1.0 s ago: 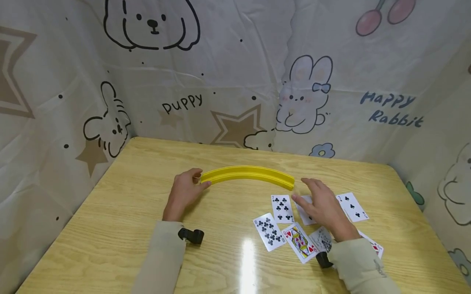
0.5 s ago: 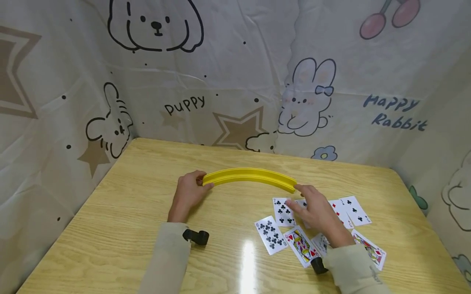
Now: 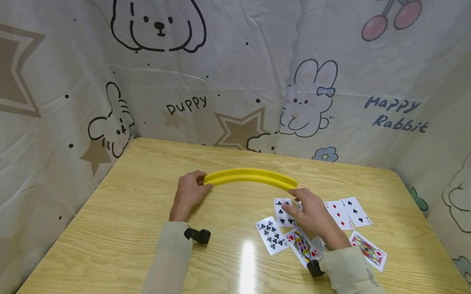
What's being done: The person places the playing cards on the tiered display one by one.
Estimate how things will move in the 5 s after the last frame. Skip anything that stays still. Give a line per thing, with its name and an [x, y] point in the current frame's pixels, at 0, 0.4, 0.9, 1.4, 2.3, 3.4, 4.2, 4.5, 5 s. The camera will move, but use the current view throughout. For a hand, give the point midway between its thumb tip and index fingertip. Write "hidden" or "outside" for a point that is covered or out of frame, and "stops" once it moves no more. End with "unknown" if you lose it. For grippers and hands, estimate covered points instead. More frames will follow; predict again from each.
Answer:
ten of clubs card: [272, 235] [272, 235] [272, 235] [272, 235] [272, 235] [272, 237] [271, 225] [270, 220] [268, 212]
right hand: [284, 197] [279, 203] [274, 205] [271, 214] [268, 221] [270, 219] [274, 211] [274, 208] [271, 201]

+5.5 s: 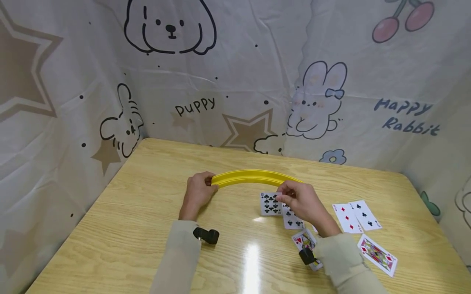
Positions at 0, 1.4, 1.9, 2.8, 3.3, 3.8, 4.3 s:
ten of clubs card: [272, 204] [258, 184] [252, 180] [240, 172] [232, 168] [229, 167] [226, 168]
right hand: [275, 195] [264, 178] [258, 174] [248, 166] [240, 163] [235, 161] [233, 162]

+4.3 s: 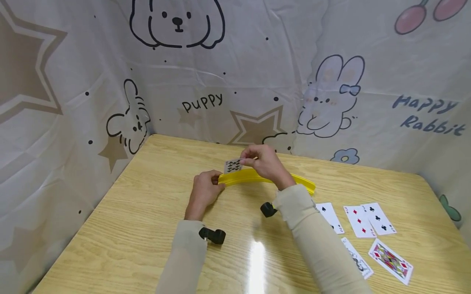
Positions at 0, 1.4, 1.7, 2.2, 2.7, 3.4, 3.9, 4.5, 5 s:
right hand: [240, 161] [240, 160] [245, 160] [259, 166] [268, 171] [278, 178] [286, 184] [294, 191] [299, 196]

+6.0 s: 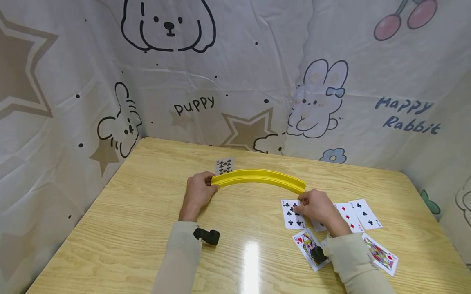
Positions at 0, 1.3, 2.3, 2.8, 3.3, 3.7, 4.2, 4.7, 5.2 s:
eight of clubs card: [293, 214] [291, 207] [282, 191] [277, 185] [270, 180] [265, 177] [257, 174] [251, 173] [245, 174]
right hand: [293, 206] [294, 195] [289, 184] [284, 180] [278, 176] [272, 173] [265, 171] [258, 171] [253, 170]

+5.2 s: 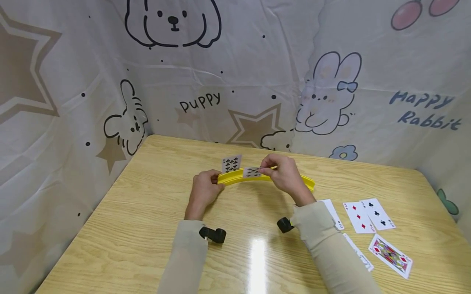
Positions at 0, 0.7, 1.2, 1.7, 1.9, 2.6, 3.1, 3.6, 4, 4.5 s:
eight of clubs card: [252, 172] [242, 172] [235, 174] stops
right hand: [260, 169] [249, 169] [243, 170] [241, 171] [241, 171] [240, 171] [242, 170] [260, 175] [271, 179] [281, 188]

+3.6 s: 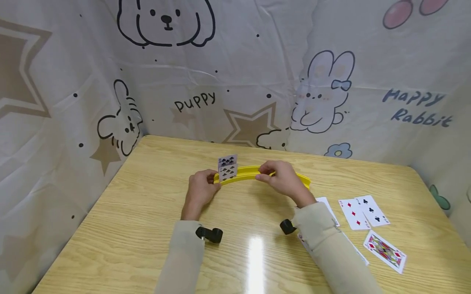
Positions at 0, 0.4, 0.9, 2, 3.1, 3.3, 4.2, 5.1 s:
queen of hearts card: [300, 239] [300, 239] [300, 239] [300, 239] [300, 239] [300, 239] [326, 248] [323, 246]
right hand: [256, 174] [266, 178] [276, 187] [292, 204] [306, 223] [309, 226] stops

